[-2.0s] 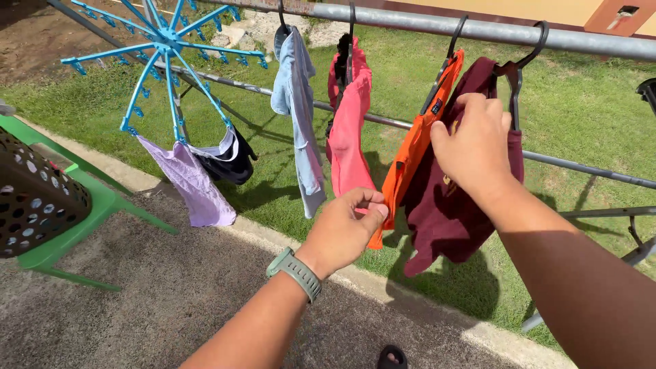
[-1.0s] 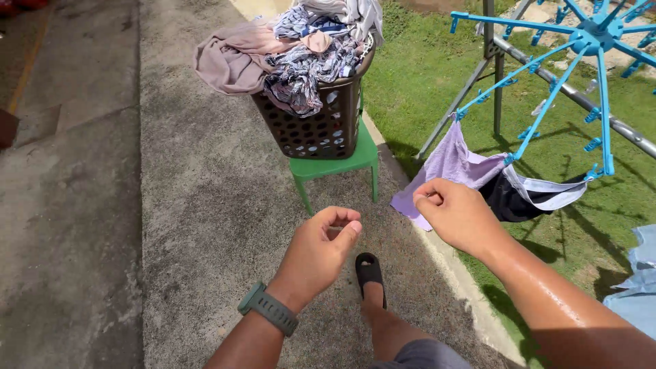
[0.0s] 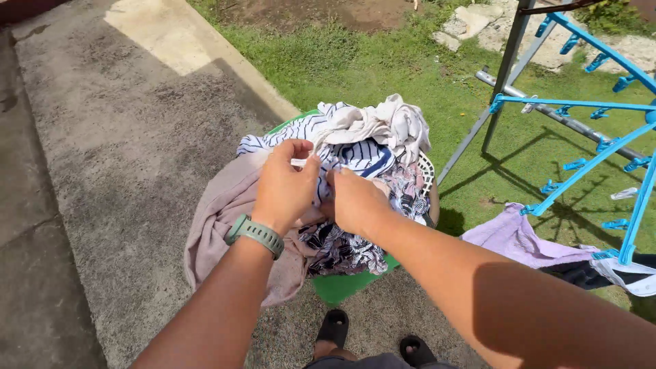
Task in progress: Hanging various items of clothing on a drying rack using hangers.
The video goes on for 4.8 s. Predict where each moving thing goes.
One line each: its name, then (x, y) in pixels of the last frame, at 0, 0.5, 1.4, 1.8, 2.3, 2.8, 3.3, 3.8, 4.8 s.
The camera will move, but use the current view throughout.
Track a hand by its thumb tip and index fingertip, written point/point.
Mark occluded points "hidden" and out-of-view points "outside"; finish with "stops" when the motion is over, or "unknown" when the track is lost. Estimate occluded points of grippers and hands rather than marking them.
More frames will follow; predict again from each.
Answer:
white shirt with black-trimmed collar: (374, 125) (348, 127) (299, 165) (306, 160) (297, 156) (337, 184) (286, 168) (300, 150) (505, 211)
left hand: (316, 157)/(308, 148) (303, 121)/(294, 123) (266, 188)/(255, 164) (292, 168)/(289, 147) (251, 95)/(234, 88) (290, 197)/(267, 196) (209, 64)/(213, 67) (172, 32)/(231, 40) outside
right hand: (323, 206)/(332, 177) (333, 212)/(335, 197) (318, 169)/(323, 162) (350, 125)/(333, 121) (344, 180)/(362, 151) (393, 168)/(385, 157) (363, 215)/(381, 203) (421, 137)/(440, 124) unknown

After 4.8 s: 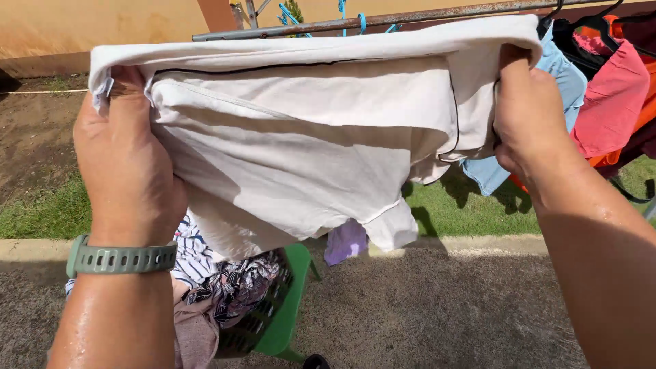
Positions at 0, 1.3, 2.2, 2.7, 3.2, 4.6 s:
white shirt with black-trimmed collar: (308, 138) outside outside outside outside (654, 113)
left hand: (122, 64)/(146, 56) (603, 242)/(584, 253) outside outside outside (644, 52)/(623, 66)
right hand: (541, 38)/(497, 56) outside outside outside outside outside

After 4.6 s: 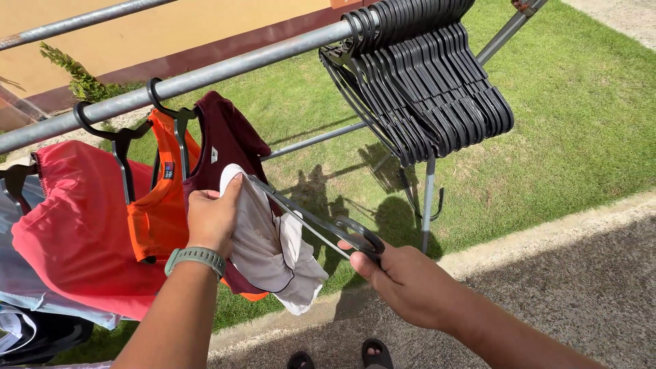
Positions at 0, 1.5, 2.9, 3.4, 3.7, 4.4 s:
white shirt with black-trimmed collar: (269, 244) (309, 176) (353, 183) (327, 222) (329, 219) (296, 234)
black plastic hanger: (333, 231) (355, 195) (380, 153) (374, 182) (387, 178) (371, 219)
left hand: (238, 177)/(221, 195) (317, 252)/(307, 239) (355, 251)/(354, 238) (250, 144)/(229, 129) (241, 123)/(219, 112) (175, 112)/(176, 129)
right hand: (353, 258)/(344, 243) (344, 187)/(340, 210) (367, 152)/(357, 151) (362, 199)/(344, 199) (371, 202)/(351, 194) (366, 248)/(351, 246)

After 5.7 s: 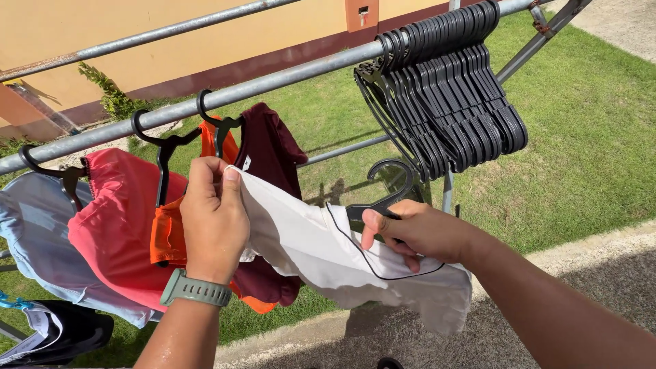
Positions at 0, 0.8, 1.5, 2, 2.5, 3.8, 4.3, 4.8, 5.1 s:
white shirt with black-trimmed collar: (333, 251) (336, 262) (341, 252) (335, 263) (388, 255) (306, 209) (323, 208) (329, 209) (329, 204)
black plastic hanger: (374, 212) (330, 185) (316, 175) (317, 180) (341, 161) (288, 122) (302, 122) (303, 121) (314, 118)
orange tank top on a hanger: (174, 225) (174, 225) (174, 225) (174, 225) (174, 225) (174, 225) (174, 225) (262, 233) (257, 232)
left hand: (233, 167)/(226, 173) (277, 200)/(269, 209) (262, 193)/(259, 198) (270, 195)/(266, 196) (252, 229)/(245, 231) (285, 202)/(271, 214) (256, 207)/(234, 203) (240, 207)/(237, 216) (241, 208)/(235, 219)
right hand: (366, 213)/(368, 249) (386, 232)/(376, 213) (387, 193)/(385, 200) (378, 226)/(377, 218) (383, 200)/(391, 197) (311, 181)/(322, 173) (325, 179)/(338, 168) (326, 171)/(336, 161) (336, 168)/(347, 156)

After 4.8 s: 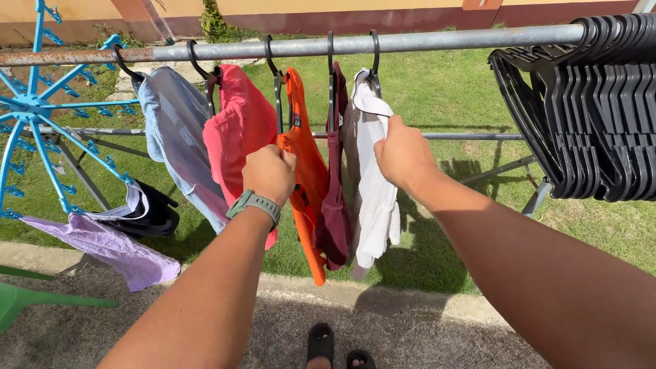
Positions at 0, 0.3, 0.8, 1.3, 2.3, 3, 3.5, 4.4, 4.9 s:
white shirt with black-trimmed collar: (373, 179) (374, 175) (331, 158) stops
black plastic hanger: (374, 80) (387, 80) (329, 72) stops
orange tank top on a hanger: (305, 179) (300, 179) (227, 173) stops
left hand: (288, 153)/(283, 162) (288, 155)/(280, 164) (211, 227)/(207, 228) outside outside outside outside outside outside
right hand: (382, 141)/(395, 134) (392, 141)/(407, 131) (290, 181)/(301, 159) outside/(7, 275) outside outside outside outside outside

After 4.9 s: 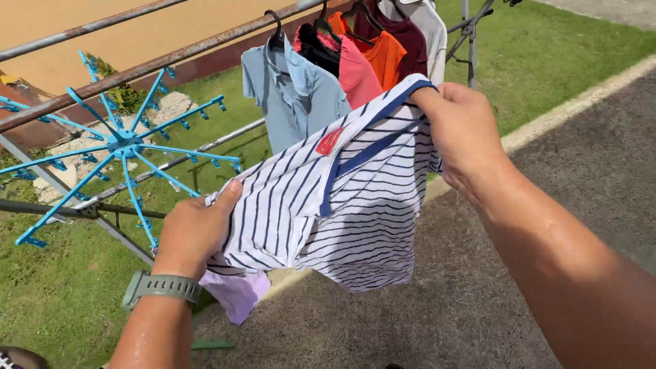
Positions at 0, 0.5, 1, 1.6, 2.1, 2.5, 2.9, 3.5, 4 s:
navy and white striped shirt: (338, 200) (417, 177) (469, 133) (480, 93) (493, 78) (504, 80) (478, 104) (487, 110) (465, 103)
left hand: (240, 186)/(218, 222) (324, 144)/(332, 146) (380, 140)/(385, 148) (459, 50)/(469, 46) (474, 84)/(448, 65) (486, 54)/(491, 59) (469, 44)/(467, 43) (472, 87)/(460, 99) (454, 55)/(451, 63)
right hand: (418, 91)/(414, 106) (503, 109)/(494, 111) (536, 63)/(523, 76) (495, 79)/(475, 68) (511, 0)/(496, 7) outside/(508, 0) (503, 84)/(485, 94) (495, 50)/(482, 67) (490, 100)/(478, 90)

